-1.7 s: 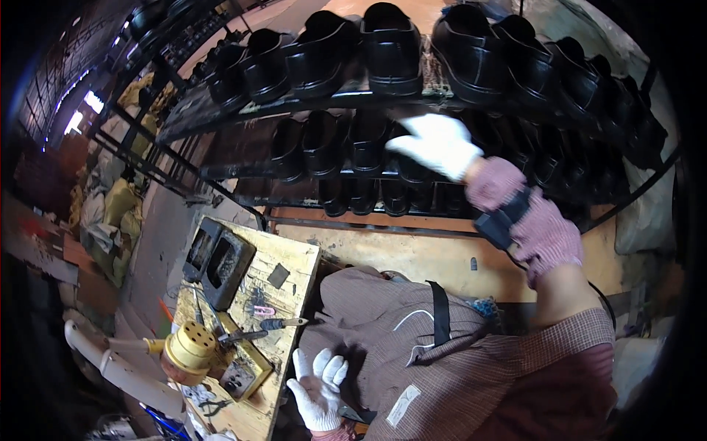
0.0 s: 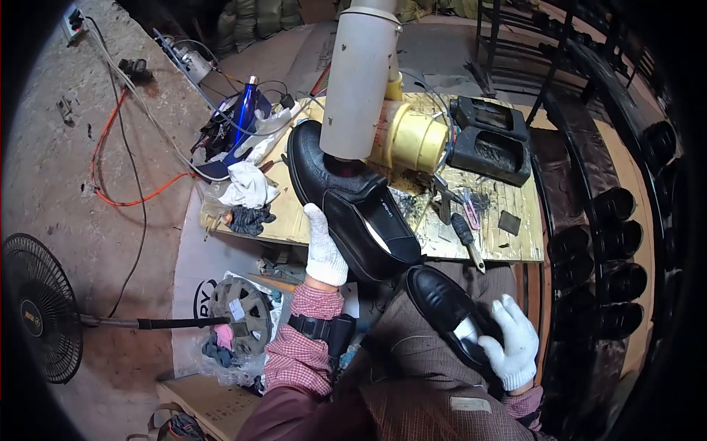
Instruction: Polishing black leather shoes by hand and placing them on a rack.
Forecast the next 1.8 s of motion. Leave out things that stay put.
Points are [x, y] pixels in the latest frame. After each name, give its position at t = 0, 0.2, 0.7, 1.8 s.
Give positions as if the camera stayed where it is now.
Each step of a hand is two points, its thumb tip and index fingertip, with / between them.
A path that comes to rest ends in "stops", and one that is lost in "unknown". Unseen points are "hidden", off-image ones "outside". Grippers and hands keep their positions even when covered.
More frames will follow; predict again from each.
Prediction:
black leather loafer: [351, 204] [345, 222] [336, 215] [293, 200]
left hand: [304, 203]/[341, 190] [289, 228]/[338, 200] [292, 213]/[347, 189] [246, 205]/[282, 172]
right hand: [479, 338]/[500, 303] [472, 342]/[485, 301] [480, 329]/[484, 305] [482, 329]/[483, 307]

